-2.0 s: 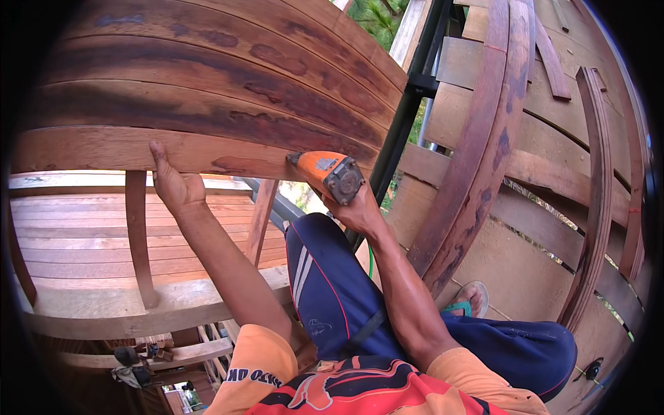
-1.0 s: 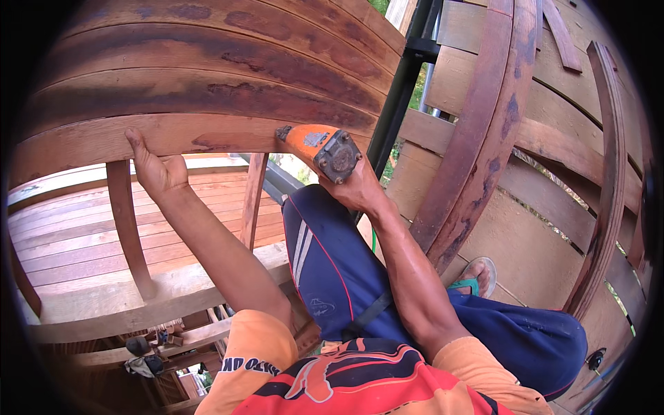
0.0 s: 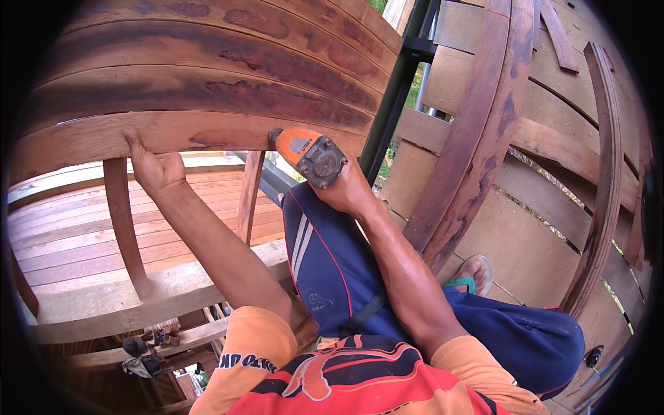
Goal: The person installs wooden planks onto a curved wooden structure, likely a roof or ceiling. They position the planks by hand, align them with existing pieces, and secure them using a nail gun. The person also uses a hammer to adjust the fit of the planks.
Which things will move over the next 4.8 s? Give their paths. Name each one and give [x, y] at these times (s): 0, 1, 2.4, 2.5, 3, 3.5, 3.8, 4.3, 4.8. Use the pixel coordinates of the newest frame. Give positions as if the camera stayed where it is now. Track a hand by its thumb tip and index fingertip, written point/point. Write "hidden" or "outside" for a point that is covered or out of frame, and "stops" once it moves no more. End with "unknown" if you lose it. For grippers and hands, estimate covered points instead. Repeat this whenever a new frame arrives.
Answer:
orange pneumatic nail gun: [309, 155] [311, 164] [394, 154] [358, 174] [375, 172] [390, 160] [392, 159] [413, 143] [408, 140]
right hand: [310, 175]/[308, 159] [314, 187]/[309, 170] [386, 168]/[391, 162] [369, 187]/[375, 176] [369, 189]/[368, 174] [385, 183]/[390, 175] [388, 177]/[392, 175] [408, 165]/[408, 168] [400, 157]/[403, 158]

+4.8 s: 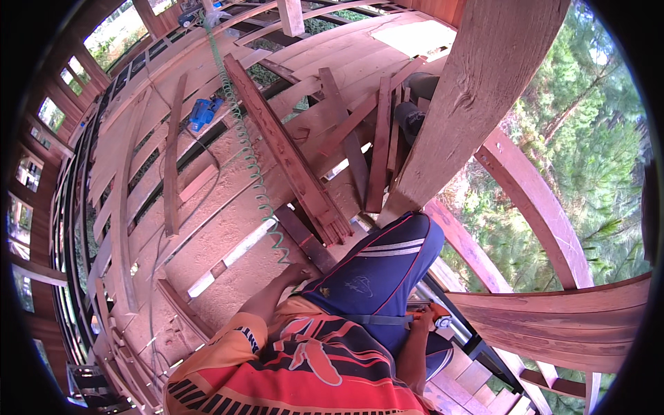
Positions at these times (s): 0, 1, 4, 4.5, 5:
orange pneumatic nail gun: [435, 315] [425, 309] [379, 280] [378, 287] [279, 210]
left hand: [310, 278]/[309, 271] [325, 205]/[328, 203] unknown
right hand: [427, 305]/[426, 306] [421, 301]/[420, 302] [386, 276]/[386, 274] [379, 276]/[377, 274] [282, 198]/[282, 200]

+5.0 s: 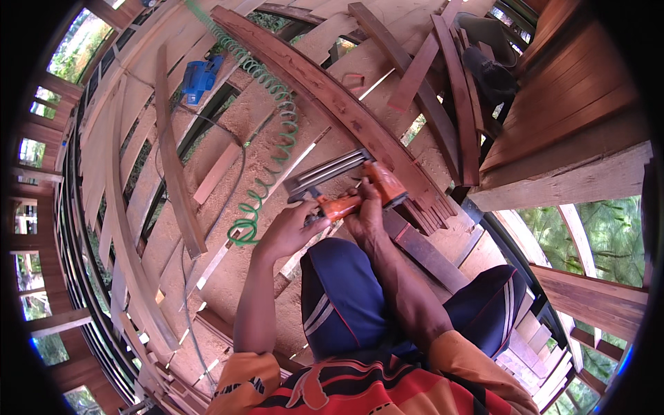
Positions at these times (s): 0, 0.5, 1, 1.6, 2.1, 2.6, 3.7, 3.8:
orange pneumatic nail gun: [355, 194] [305, 189] [289, 185] [325, 195] stops
left hand: [327, 222]/[318, 206] [290, 218]/[283, 210] [271, 216]/[266, 202] [291, 127]/[283, 109] [530, 259]/[538, 244] [472, 259]/[475, 239] [465, 276]/[474, 252] [466, 278]/[475, 254]
right hand: [363, 179]/[361, 180] [307, 192]/[307, 195] [387, 221]/[389, 215] [384, 324]/[387, 306] [417, 376]/[426, 353] [413, 400]/[418, 377] [416, 409]/[431, 381] [420, 404]/[434, 381]

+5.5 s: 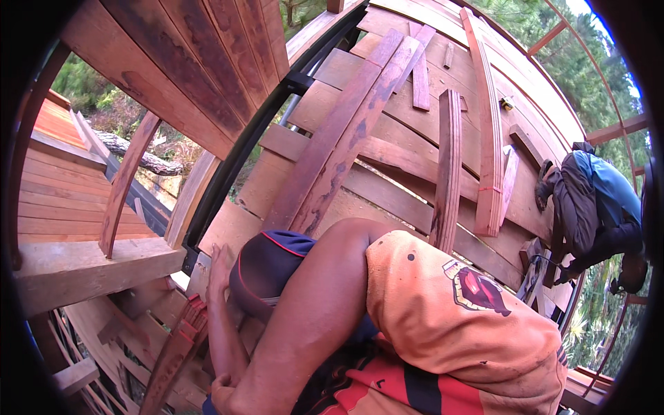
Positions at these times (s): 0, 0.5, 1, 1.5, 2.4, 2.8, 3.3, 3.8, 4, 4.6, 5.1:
stack of dark-stained short planks: [447, 176] [447, 176] [447, 176] [447, 176] [447, 176] [447, 176] [447, 176] [447, 176] [447, 176] [444, 175] [429, 179]
left hand: [240, 260]/[224, 243] [240, 258]/[225, 242] [230, 248]/[213, 233] [236, 252]/[216, 235] [238, 255]/[210, 235] unknown
right hand: outside [249, 384]/[220, 372] [389, 211]/[399, 183] [390, 209]/[399, 182] [381, 210]/[394, 183] [381, 209]/[394, 182] [380, 210]/[393, 183] [383, 209]/[395, 183] [408, 207]/[417, 182] [455, 209]/[454, 218] [448, 216]/[440, 232]

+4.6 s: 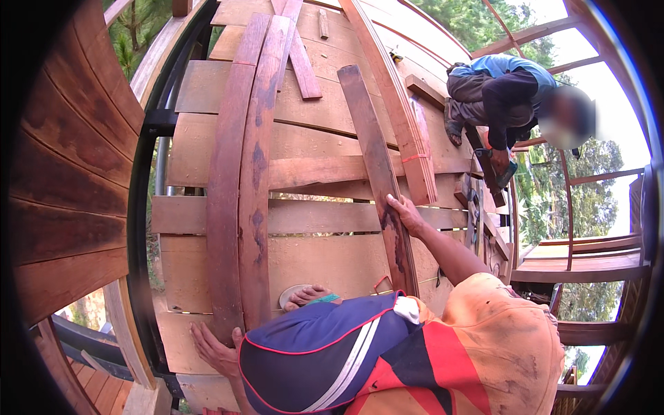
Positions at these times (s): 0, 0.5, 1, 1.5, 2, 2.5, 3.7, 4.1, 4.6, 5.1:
stack of dark-stained short planks: [381, 182] [364, 189] [331, 179] [323, 171] [333, 174] [333, 174] [333, 174] [333, 174] [333, 174] hidden
short reddish plank: [301, 62] [301, 62] [301, 62] [301, 62] [301, 62] hidden [382, 147] [388, 144] [402, 132] [615, 345]
short reddish plank: hidden hidden hidden hidden hidden hidden [369, 175] [342, 83] [364, 119] [508, 212]
left hand: [234, 327]/[198, 323] [233, 329]/[205, 326] [236, 329]/[207, 328] [220, 328]/[197, 328] outside/[180, 413] outside outside/[245, 411] outside/[244, 404] outside unknown
right hand: [387, 194]/[385, 199] [382, 203]/[377, 218] [365, 219]/[361, 235] [344, 225]/[347, 234] [326, 117]/[334, 106] [310, 82]/[314, 75] [380, 197]/[391, 176] [343, 187]/[369, 153] [385, 192]/[390, 164] [411, 350]/[372, 190]

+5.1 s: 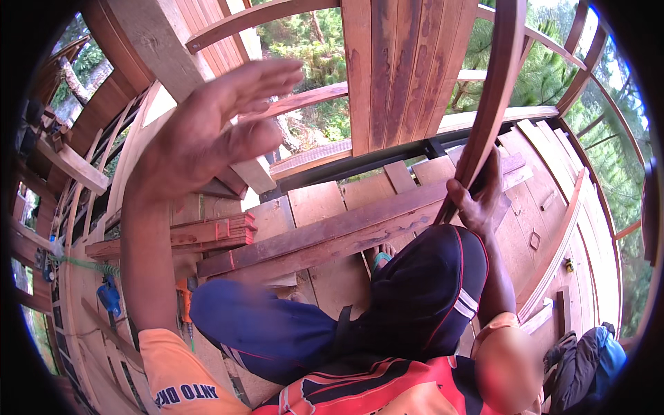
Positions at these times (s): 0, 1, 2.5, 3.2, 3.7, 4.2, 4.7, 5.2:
short reddish plank: [488, 119] [295, 80] [262, 109] [258, 113] [263, 107] [262, 108] [264, 110] [212, 114]
short reddish plank: [479, 119] [267, 88] [241, 120] [236, 123] [229, 121] [228, 122] [229, 122] [179, 150]
left hand: [262, 133]/[285, 69] [300, 137]/[296, 121] [224, 75]/[196, 47] [210, 72]/[216, 49] [214, 73]/[216, 52] [210, 79]/[209, 54] [220, 91]/[207, 68] [138, 106]/[132, 98]
right hand: [449, 183]/[475, 138] [265, 123]/[268, 97] [251, 113]/[251, 103] [253, 122]/[251, 113] [258, 114]/[253, 112] [255, 114]/[252, 113] [262, 120]/[256, 117] [221, 130]/[219, 124]

